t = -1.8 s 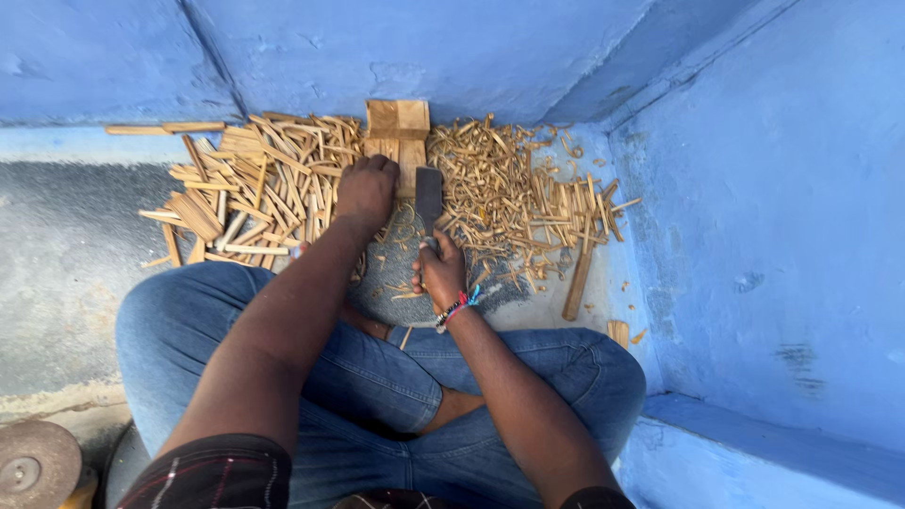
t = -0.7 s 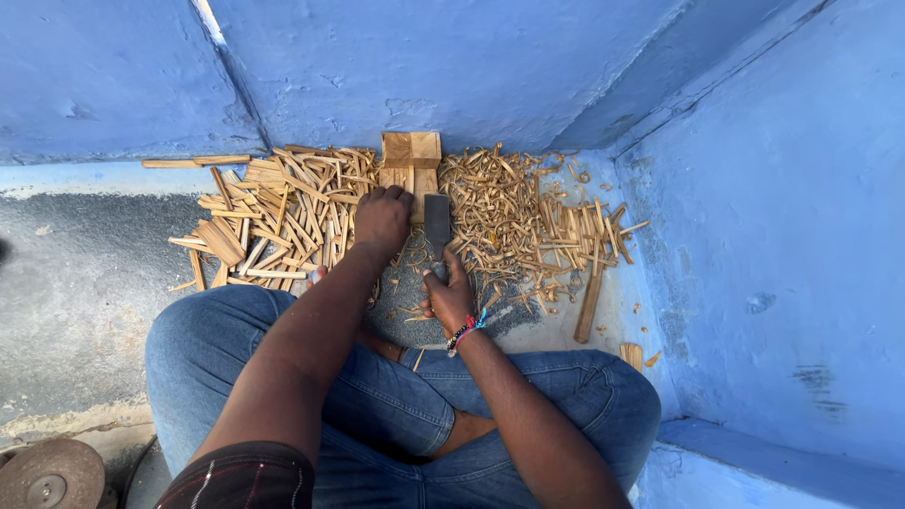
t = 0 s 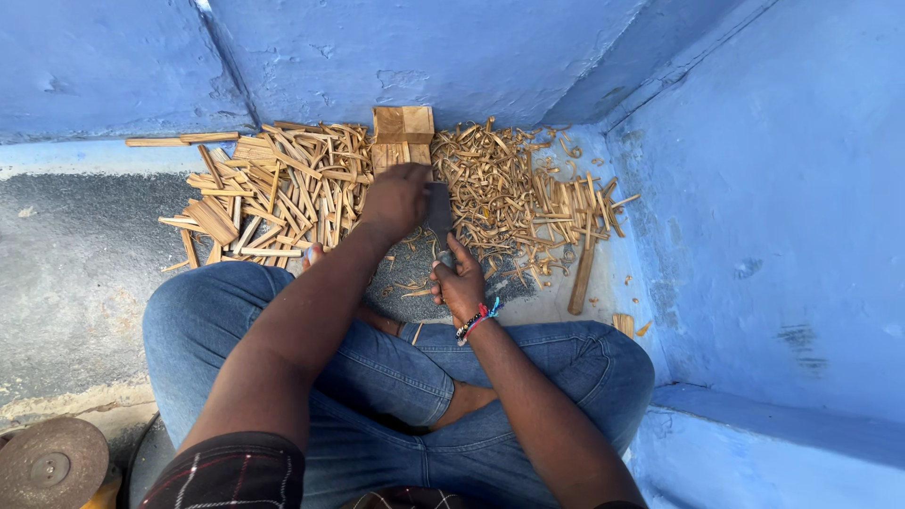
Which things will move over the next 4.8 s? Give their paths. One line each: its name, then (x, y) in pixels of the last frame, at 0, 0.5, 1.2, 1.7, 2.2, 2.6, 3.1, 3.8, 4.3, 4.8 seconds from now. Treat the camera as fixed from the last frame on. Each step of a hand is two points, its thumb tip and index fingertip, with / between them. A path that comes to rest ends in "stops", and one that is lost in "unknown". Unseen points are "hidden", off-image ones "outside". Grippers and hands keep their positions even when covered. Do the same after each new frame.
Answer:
wide flat steel chisel: (440, 230) (426, 233) (417, 211) (427, 206) (418, 194) (496, 157) (454, 212) (439, 217) stops
left hand: (423, 190)/(429, 169) (474, 236)/(462, 243) (460, 222)/(462, 219) (470, 209)/(470, 211) (469, 176)/(456, 190) (381, 141)/(381, 140) (411, 198)/(420, 181) (401, 193)/(409, 180) (396, 196)/(403, 187) (407, 192)/(412, 180)
right hand: (435, 265)/(450, 233) (429, 274)/(429, 278) (416, 251)/(417, 254) (427, 244)/(427, 245) (415, 229)/(415, 228) (470, 206)/(498, 175) (451, 245)/(463, 220) (430, 248)/(444, 220) stops

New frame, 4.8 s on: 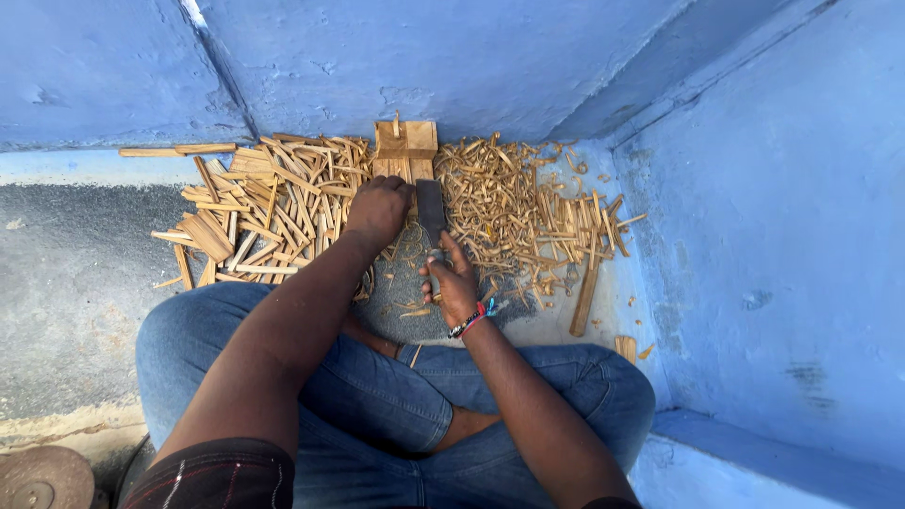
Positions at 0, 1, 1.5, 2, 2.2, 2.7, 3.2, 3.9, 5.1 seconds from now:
wide flat steel chisel: (433, 229) (425, 246) (412, 204) (414, 204) (416, 199) (441, 214) (442, 234) (424, 237) (433, 206)
left hand: (404, 201)/(409, 190) (466, 247)/(469, 248) (448, 201)/(451, 204) (452, 196)/(448, 202) (448, 173)/(442, 186) (392, 189)/(401, 168) (407, 206)/(408, 201) (459, 229)/(456, 233) (427, 153)/(434, 160)
right hand: (428, 263)/(441, 235) (430, 280)/(428, 283) (418, 237)/(417, 239) (418, 233)/(418, 231) (417, 230)/(419, 218) (437, 242)/(450, 218) (439, 262)/(447, 242) (421, 276)/(423, 260) (428, 228)/(437, 205)

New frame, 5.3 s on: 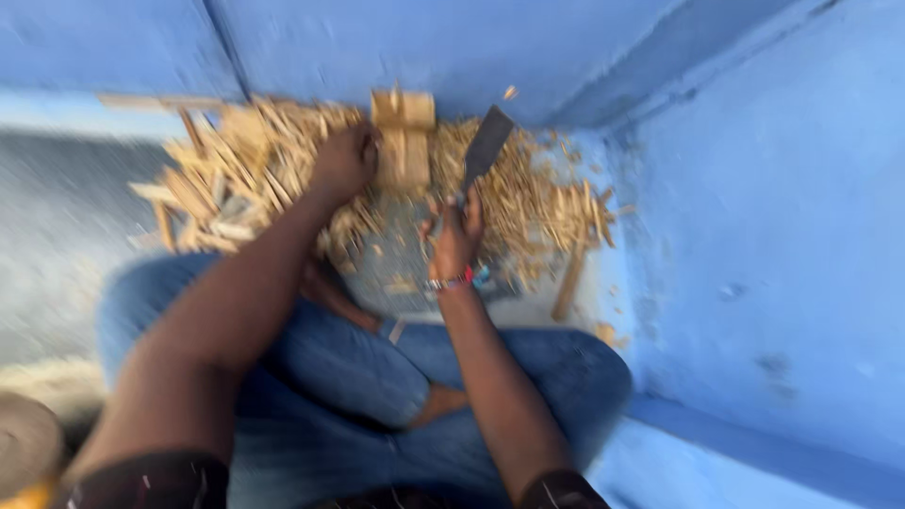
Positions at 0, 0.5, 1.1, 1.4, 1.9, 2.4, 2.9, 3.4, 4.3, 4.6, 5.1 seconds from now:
wide flat steel chisel: (475, 161) (428, 196) (422, 201) (441, 204) (422, 219) (403, 215) (398, 192) (403, 200) (396, 182) (398, 178) (433, 175)
left hand: (376, 144)/(379, 133) (387, 175)/(393, 168) (382, 173)/(388, 166) (390, 173)/(392, 169) (417, 187)/(422, 171) (448, 219)/(446, 222) (446, 207)/(448, 208) (446, 203)/(444, 211) (444, 179)/(446, 180) (446, 177)/(443, 182) (439, 175)/(439, 172)
right hand: (449, 205)/(460, 188) (413, 218)/(415, 212) (409, 223)/(425, 208) (430, 240)/(446, 216) (408, 257)/(426, 231) (400, 253)/(401, 256) (398, 241)/(399, 242) (399, 237)/(400, 238) (395, 217)/(396, 217) (393, 219)/(393, 216) (427, 202)/(435, 189)

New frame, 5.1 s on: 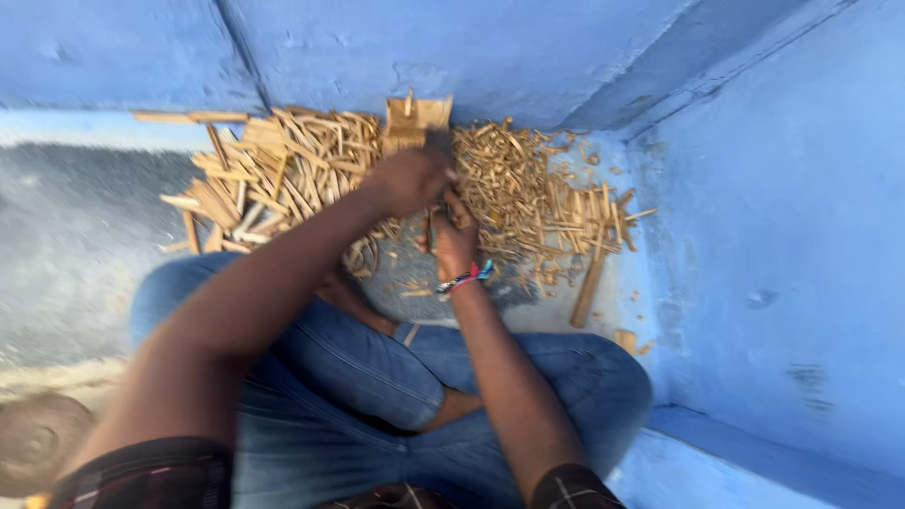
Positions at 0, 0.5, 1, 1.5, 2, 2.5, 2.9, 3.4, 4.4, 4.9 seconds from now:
wide flat steel chisel: (436, 178) (465, 188) (452, 192) (447, 202) (444, 206) (435, 210) (435, 210) (431, 215) (404, 192) (406, 209)
short pale wood sliver: (409, 105) (409, 105) (395, 111) (322, 122) hidden hidden hidden hidden hidden hidden
left hand: (442, 178)/(441, 175) (395, 155)/(417, 125) (391, 144)/(401, 122) (344, 154)/(343, 147) (357, 161)/(346, 155) (395, 179)/(397, 175) (396, 180)/(405, 165) (399, 178)/(401, 167) (447, 200)/(440, 206) (452, 216)/(447, 220)
right hand: (430, 205)/(438, 192) (450, 213)/(465, 195) (437, 221)/(455, 203) (433, 228)/(450, 207) (433, 234)/(449, 210) (427, 240)/(443, 216) (431, 241)/(441, 218) (431, 247)/(439, 223) (408, 225)/(408, 227) (410, 250)/(409, 249)

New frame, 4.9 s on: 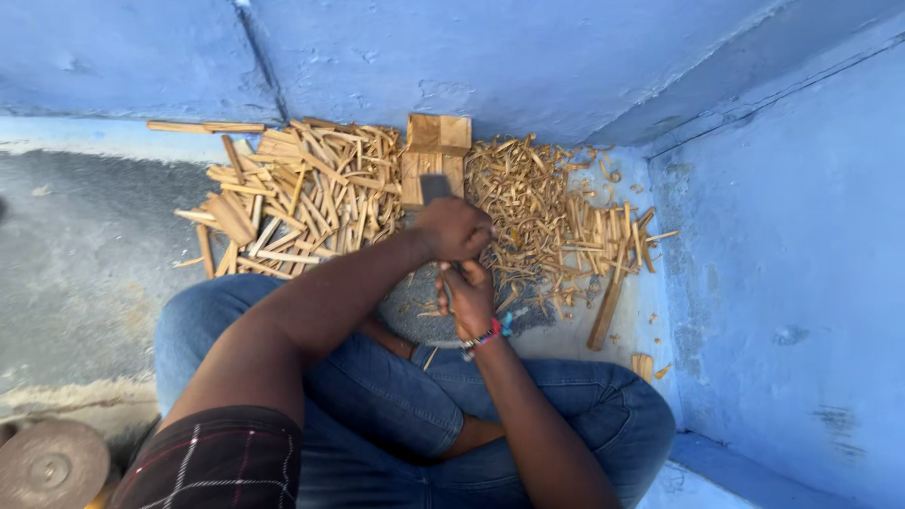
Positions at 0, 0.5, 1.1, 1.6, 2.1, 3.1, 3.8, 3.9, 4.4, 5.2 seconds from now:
wide flat steel chisel: (441, 223) (438, 209) (437, 198) (439, 192) (513, 196) (462, 233) (449, 240) (448, 236) (449, 193) (493, 180)
left hand: (488, 234)/(481, 236) (489, 211)/(483, 216) (482, 198)/(469, 204) (490, 183)/(480, 187) (423, 176)/(431, 164) (452, 211)/(458, 199) (489, 243)/(475, 248) (486, 240)/(484, 239) (485, 196)/(479, 200) (448, 125)/(444, 135)
right hand: (443, 265)/(442, 264) (445, 245)/(444, 245) (441, 229)/(440, 227) (434, 224)/(433, 217) (494, 232)/(493, 217) (457, 269)/(472, 238) (448, 279)/(448, 281) (449, 278)/(449, 280) (445, 229)/(447, 235) (473, 222)/(494, 197)

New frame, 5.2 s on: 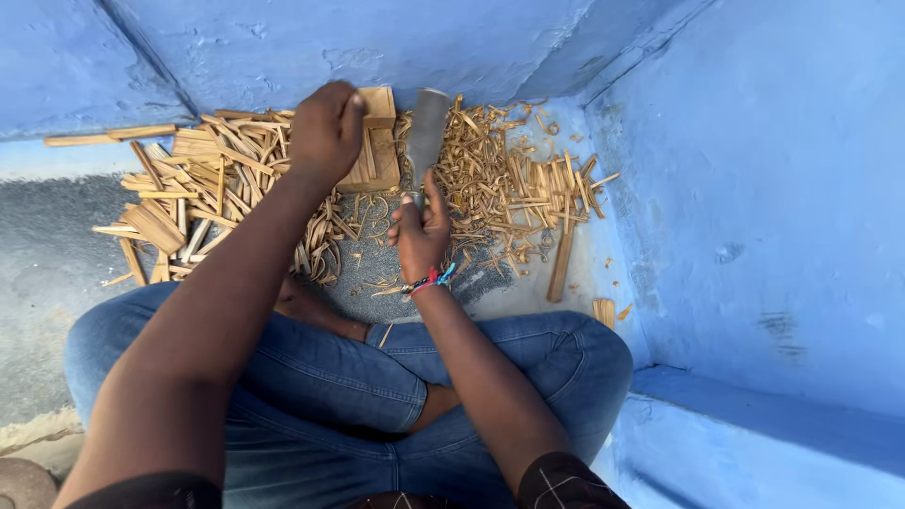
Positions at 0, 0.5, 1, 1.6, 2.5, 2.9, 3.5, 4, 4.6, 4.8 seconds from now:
wide flat steel chisel: (421, 156) (408, 193) (404, 227) (381, 217) (376, 206) (374, 198) (390, 185) (423, 182) (425, 183) (416, 189)
left hand: (360, 103)/(361, 114) (367, 179)/(363, 175) (383, 186)/(381, 162) (424, 206)/(422, 209) (418, 191)/(412, 199) (414, 180)/(410, 193) (327, 115)/(339, 117) (368, 182)/(370, 176) (357, 185)/(366, 174) (361, 187)/(366, 176)
right hand: (407, 201)/(427, 173) (398, 226)/(416, 199) (402, 259)/(411, 229) (384, 247)/(383, 247) (379, 240)/(379, 241) (381, 231)/(382, 231) (387, 218)/(398, 189) (414, 209)/(428, 186) (414, 213)/(431, 189) (408, 217)/(424, 193)

